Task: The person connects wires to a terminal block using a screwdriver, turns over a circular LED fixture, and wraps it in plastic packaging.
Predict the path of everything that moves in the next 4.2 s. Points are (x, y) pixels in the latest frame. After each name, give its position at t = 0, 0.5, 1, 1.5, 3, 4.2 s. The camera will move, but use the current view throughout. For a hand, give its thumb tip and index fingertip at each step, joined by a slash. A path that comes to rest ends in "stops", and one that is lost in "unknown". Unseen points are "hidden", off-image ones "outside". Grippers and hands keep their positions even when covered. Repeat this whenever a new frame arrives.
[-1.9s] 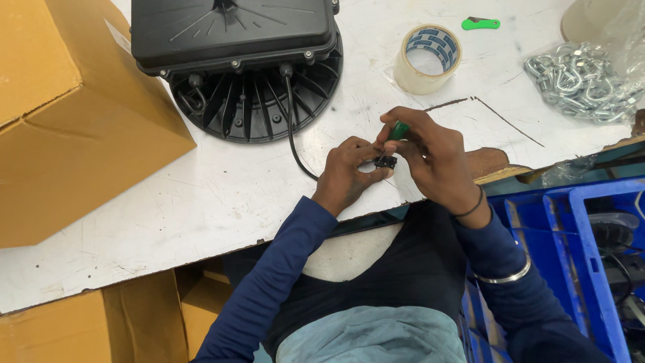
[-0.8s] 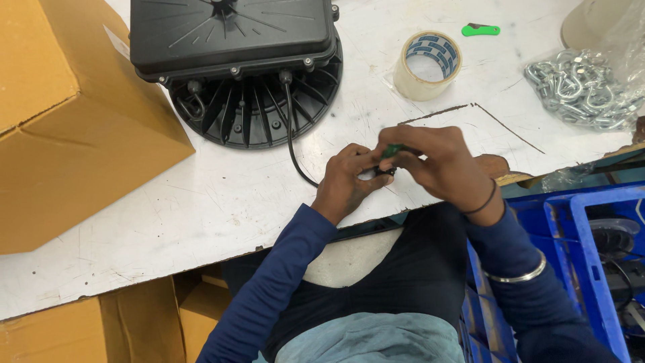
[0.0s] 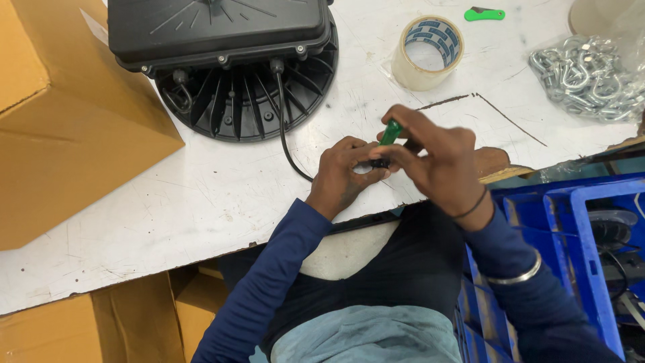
green-handled screwdriver: (390, 134) (398, 130) (398, 139) (385, 154) (423, 168) (437, 165)
small black terminal block: (380, 162) (380, 165) (380, 165) (377, 169) (400, 152) (411, 156)
left hand: (388, 175)/(384, 151) (385, 177)/(385, 151) (385, 177)/(384, 152) (385, 178)/(380, 153) (385, 165)/(384, 161) (400, 169)/(398, 165)
right hand: (374, 154)/(385, 121) (389, 145)/(389, 100) (386, 144)/(387, 117) (389, 152)/(372, 135) (405, 154)/(397, 151) (423, 157)/(412, 151)

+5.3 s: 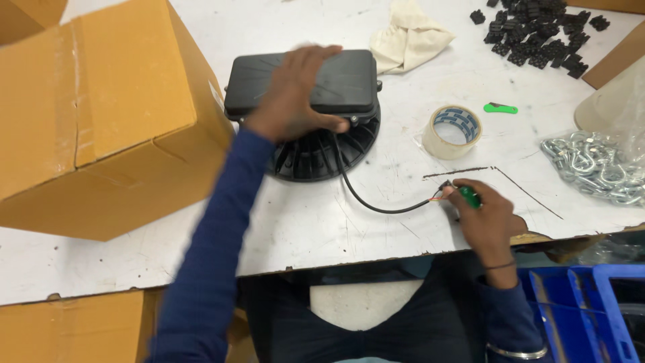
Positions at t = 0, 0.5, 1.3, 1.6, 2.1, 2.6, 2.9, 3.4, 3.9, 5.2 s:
round LED light fixture with cable: (307, 116) (314, 98) (391, 133) (333, 146) (334, 120) (315, 122) (302, 119) (315, 133) (344, 125) (327, 121)
green-handled screwdriver: (471, 198) (441, 192) (461, 165) stops
small black terminal block: (446, 187) (397, 199) hidden hidden (299, 295) stops
cream wiping cloth: (408, 40) (408, 40) (408, 40) (408, 40) (408, 40) (408, 40) (388, 32) (397, 40) outside outside
white plastic bottle: (615, 101) (615, 101) (615, 101) (615, 101) (615, 101) (615, 101) (615, 101) (615, 101) (643, 90) outside
left hand: (341, 131)/(337, 50) (315, 126)/(343, 30) (313, 221)/(304, 78) (342, 227)/(253, 143) (292, 183)/(266, 158) (230, 183)/(227, 150) (269, 169)/(227, 131) (258, 185)/(237, 137) (281, 178)/(264, 138) (290, 188)/(277, 166)
right hand: (446, 187)/(454, 181) (415, 188)/(437, 179) (391, 157)/(384, 154) (347, 152)/(366, 105) (260, 164)/(263, 119) (319, 153)/(325, 114) (407, 45)/(421, 33) (405, 43)/(419, 32) outside outside

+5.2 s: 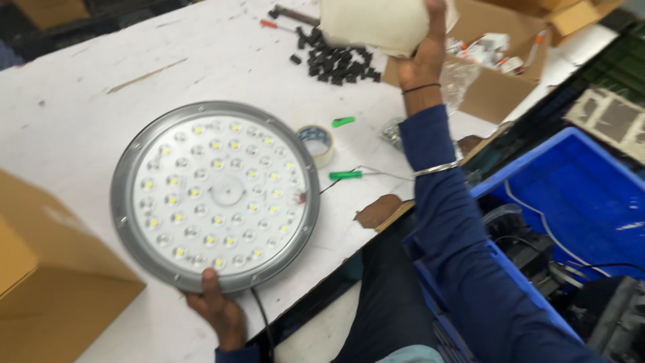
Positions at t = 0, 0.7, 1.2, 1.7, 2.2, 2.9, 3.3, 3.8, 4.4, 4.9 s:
round LED light fixture with cable: (217, 196) (234, 194) (241, 188) (228, 188) (231, 187) (235, 191) (229, 187) (206, 174) (228, 162) (196, 171)
cream wiping cloth: (448, 15) (276, 105) (201, 118) (281, 113) (249, 119) (300, 230) (285, 274) (357, 128) (351, 124) (351, 124)
white plastic bottle: (375, 22) (387, 93) stops
left hand: (211, 272)/(188, 257) (139, 245)/(158, 229) (141, 242)/(167, 232) (130, 250)/(156, 230) (145, 235)/(163, 229) (141, 236)/(162, 239) (138, 232)/(157, 228) (141, 247)/(152, 239) (183, 240)/(168, 238) (301, 262)/(317, 253)
right hand: outside (278, 134)/(261, 118) (183, 152)/(157, 124) (268, 141)/(265, 110) (253, 156)/(235, 148) (306, 250)/(278, 257) (280, 293)/(252, 299) (356, 177)/(331, 154) (311, 270)/(309, 259) (368, 197)/(366, 191)

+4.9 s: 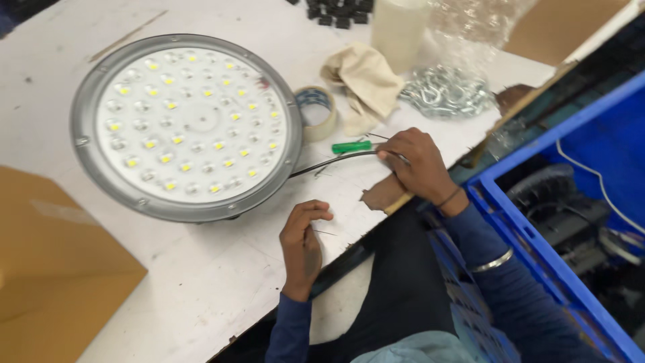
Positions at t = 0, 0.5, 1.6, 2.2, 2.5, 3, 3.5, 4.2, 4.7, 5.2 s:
taped brown cardboard box: (55, 262) (55, 262) (55, 262) (55, 262) outside outside outside stops
left hand: (309, 226)/(325, 217) (337, 282)/(364, 226) outside/(195, 308) outside outside outside outside outside outside outside
right hand: (381, 158)/(379, 151) (340, 237)/(354, 138) outside/(92, 300) (29, 306)/(55, 276) (37, 307)/(23, 265) outside outside outside outside outside

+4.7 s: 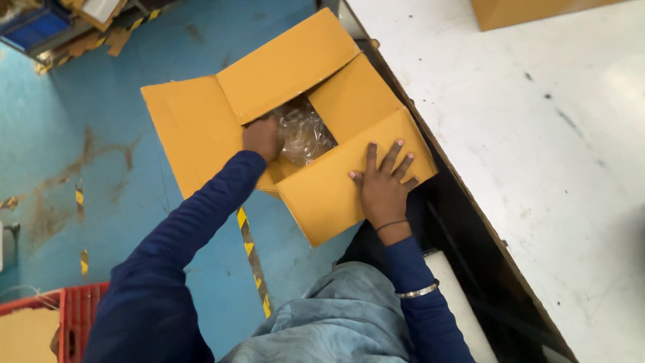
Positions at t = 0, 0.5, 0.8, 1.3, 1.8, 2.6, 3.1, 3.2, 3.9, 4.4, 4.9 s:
brown cardboard box with loose flaps: (302, 126) (292, 132) (379, 132) stops
clear plastic bag: (302, 133) (400, 137) outside outside outside outside (618, 166) (621, 177) (612, 144) (590, 173) (558, 152)
left hand: (285, 134)/(279, 123) (620, 336)/outside outside (637, 142)/outside outside (556, 152)/(600, 100) (554, 97)/(545, 88) (566, 111)/(563, 99) (570, 58)/(551, 47) (559, 150)/(553, 135) (625, 69)/(602, 62)
right hand: (351, 173)/(375, 144) (476, 212)/(516, 167) outside outside outside outside outside outside outside outside outside

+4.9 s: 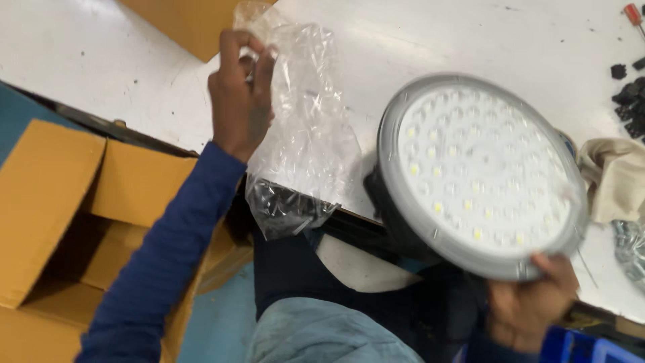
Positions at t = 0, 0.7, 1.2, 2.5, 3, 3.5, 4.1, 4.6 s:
round LED light fixture with cable: (482, 175) (470, 224) (380, 234) (377, 182) (353, 150) (363, 136) stops
clear plastic bag: (297, 126) (345, 71) (278, 80) (336, 29) (356, 6) (370, 18) (493, 25) outside
left hand: (273, 47)/(260, 47) (323, 18)/(307, 32) (315, 170)/(332, 155) (372, 164)/(376, 94) (399, 129)/(406, 104) (361, 166)/(383, 126) (283, 93)/(284, 56) (301, 24)/(299, 16)
right hand: (531, 251)/(543, 197) (539, 300)/(530, 238) (509, 311)/(471, 242) (456, 237)/(443, 212) (432, 173)/(409, 156) (433, 100)/(441, 61) (481, 99)/(488, 89) (467, 91)/(471, 78)

